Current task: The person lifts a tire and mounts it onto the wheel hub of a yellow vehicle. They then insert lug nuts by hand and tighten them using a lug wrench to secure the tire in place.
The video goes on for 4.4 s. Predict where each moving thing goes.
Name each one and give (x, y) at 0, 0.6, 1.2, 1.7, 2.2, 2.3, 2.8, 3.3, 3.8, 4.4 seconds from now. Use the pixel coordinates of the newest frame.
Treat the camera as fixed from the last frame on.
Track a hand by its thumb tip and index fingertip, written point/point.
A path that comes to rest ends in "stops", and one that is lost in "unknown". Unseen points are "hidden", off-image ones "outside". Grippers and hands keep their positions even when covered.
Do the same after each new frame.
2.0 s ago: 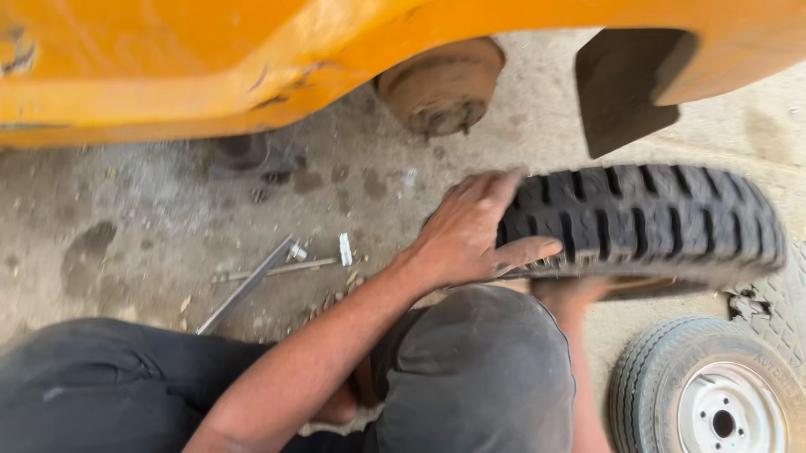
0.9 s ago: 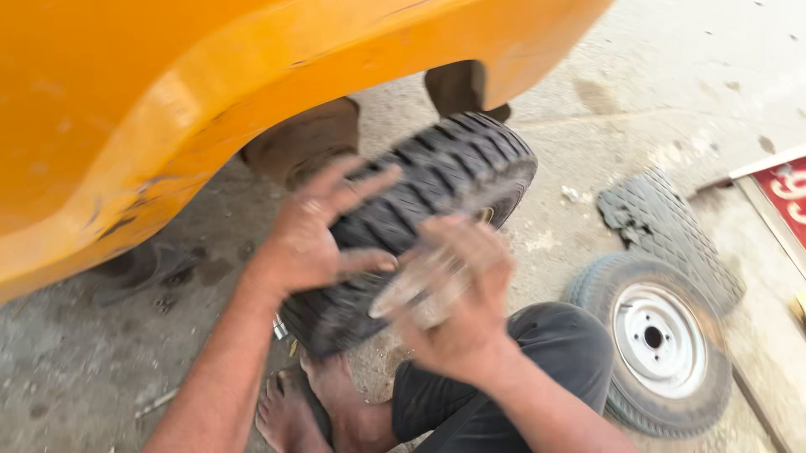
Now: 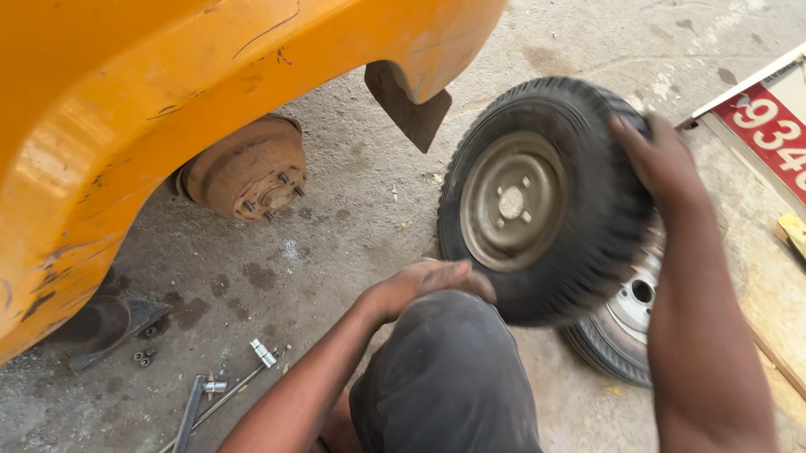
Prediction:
black tire with beige rim: (544, 201) (524, 249) (353, 232) (311, 222) (304, 218) (300, 217) (303, 215) (290, 199) (298, 188) (297, 188)
left hand: (465, 264)/(476, 281) (566, 252)/(549, 194) (203, 261)/(193, 228) (110, 262)/(110, 248) (101, 289)/(132, 263) (95, 289)/(130, 260) (104, 281)/(139, 249) (67, 283)/(97, 244) (87, 265)/(95, 246) (109, 273)/(134, 239)
right hand: (611, 127)/(648, 125) (619, 257)/(618, 200) (424, 181)/(420, 133) (423, 148)/(411, 127) (442, 162)/(428, 162) (439, 163)/(424, 162) (441, 161)/(419, 168) (420, 131)/(410, 130) (422, 142)/(417, 138) (355, 178)/(404, 139)

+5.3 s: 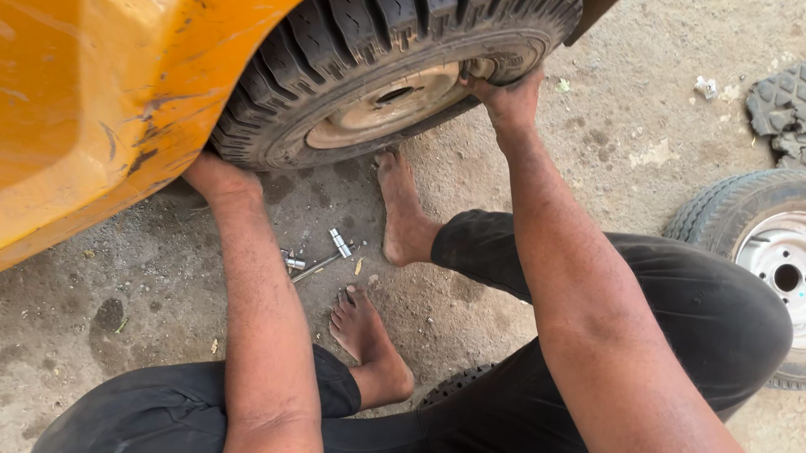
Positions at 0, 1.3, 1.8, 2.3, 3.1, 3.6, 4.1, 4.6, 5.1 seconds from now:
black tire with beige rim: (393, 78) (372, 95) (361, 98) (377, 75) stops
left hand: (161, 114)/(180, 84) (172, 142)/(182, 116) (167, 141)/(179, 114) (221, 152)/(238, 156) (251, 184)/(214, 185) (293, 162)/(284, 161) (369, 162)/(367, 161) (384, 219)/(381, 173) (386, 197)/(384, 173)
right hand: (462, 77)/(510, 48) (471, 65)/(525, 40) unknown

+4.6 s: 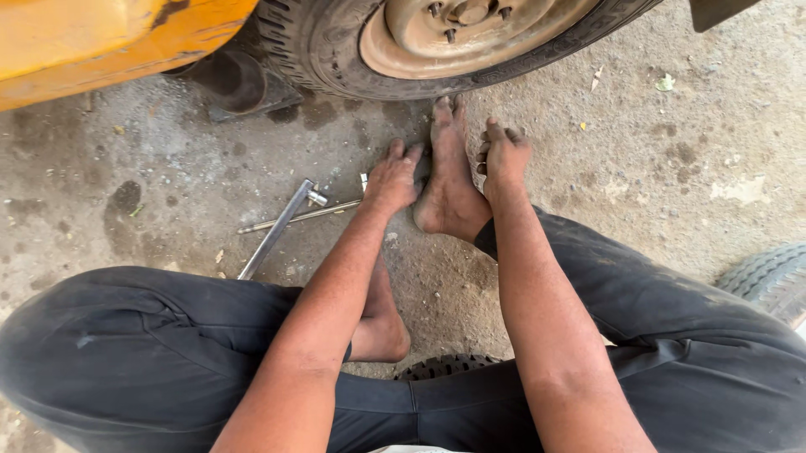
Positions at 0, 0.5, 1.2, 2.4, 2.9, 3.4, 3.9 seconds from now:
small metal lug nut: hidden hidden (504, 54) (506, 9) (506, 9) (504, 16) (504, 16)
left hand: (418, 179)/(429, 128) (428, 156)/(433, 129) (324, 167)/(340, 139) (299, 173)/(320, 131) (300, 173)/(317, 127) (296, 167)/(320, 124) (295, 173)/(318, 138)
right hand: (488, 107)/(484, 126) (472, 109)/(468, 126) (502, 63)/(499, 49) outside/(500, 32) (521, 5)/(500, 23) (463, 52)/(461, 53) (461, 49)/(466, 37)

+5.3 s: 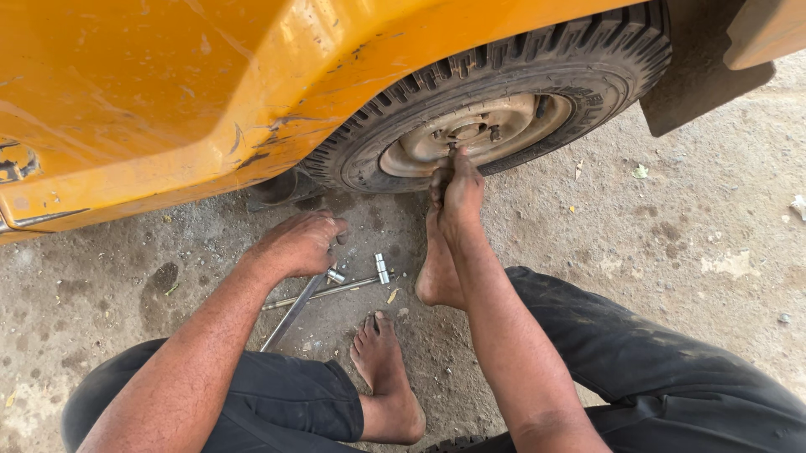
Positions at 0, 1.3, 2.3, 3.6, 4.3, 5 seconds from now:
small metal lug nut: hidden (499, 122) (483, 118) stops
small metal lug nut: hidden hidden hidden (449, 162) (444, 150) (439, 137)
left hand: (324, 261)/(340, 236) (323, 259)/(340, 242) (321, 263)/(339, 238) (347, 248)/(353, 210) (343, 260)/(348, 225) (341, 265)/(347, 230)
right hand: (467, 151)/(443, 164) (502, 128)/(510, 122) (490, 116)/(481, 138) (441, 160)/(431, 155) (446, 150)/(456, 140) (436, 143)/(445, 140)

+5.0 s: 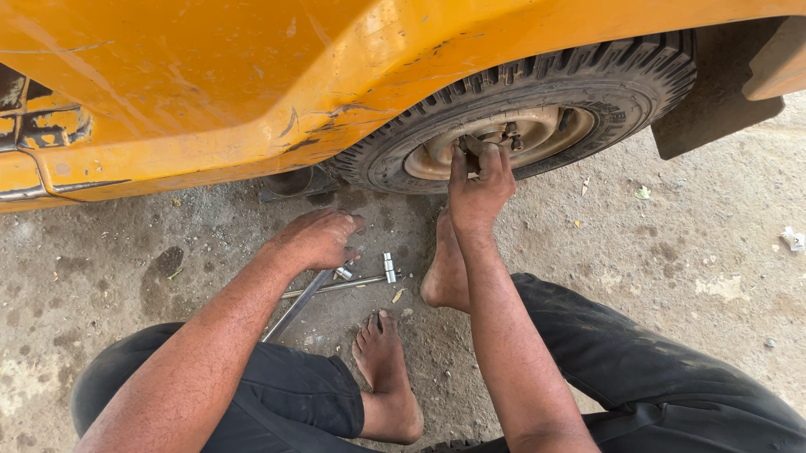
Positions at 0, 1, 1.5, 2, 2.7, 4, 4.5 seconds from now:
left hand: (355, 261)/(362, 226) (348, 263)/(350, 237) (311, 281)/(316, 270) (314, 284)/(316, 275) (315, 279)/(320, 269) stops
right hand: (458, 149)/(467, 147) (476, 138)/(454, 153) (476, 135)/(448, 149) (467, 137)/(446, 150) (471, 137)/(442, 154) (459, 135)/(444, 154) (460, 159)/(469, 166)

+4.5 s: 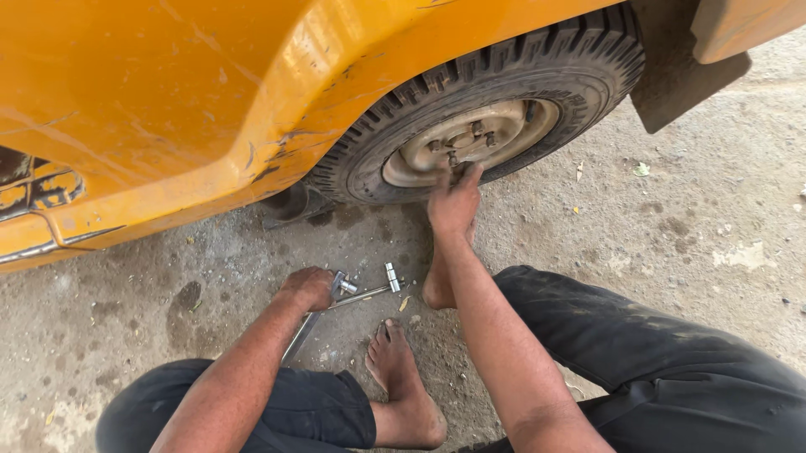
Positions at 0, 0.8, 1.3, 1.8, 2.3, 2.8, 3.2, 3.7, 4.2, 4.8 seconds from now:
long L-shaped lug wrench: (310, 318) (312, 318) (311, 320) (311, 320) (314, 313) (329, 305) (371, 283) (413, 240) (436, 212) (435, 204)
left hand: (324, 298)/(330, 288) (324, 295)/(333, 286) (331, 304)/(330, 286) (328, 302)/(328, 290) (337, 308)/(328, 290) (369, 269)/(353, 255) (372, 275)/(370, 264) (391, 290)/(384, 266) (391, 249)/(379, 231) (368, 215)/(331, 193)
right hand: (445, 162)/(457, 167) (455, 156)/(452, 166) (491, 143)/(497, 144) (499, 136)/(483, 150) (496, 134)/(494, 137) (476, 157)/(465, 174) (364, 246)/(388, 237) (456, 172)/(461, 162) (498, 139)/(503, 138) (491, 137)/(494, 144)

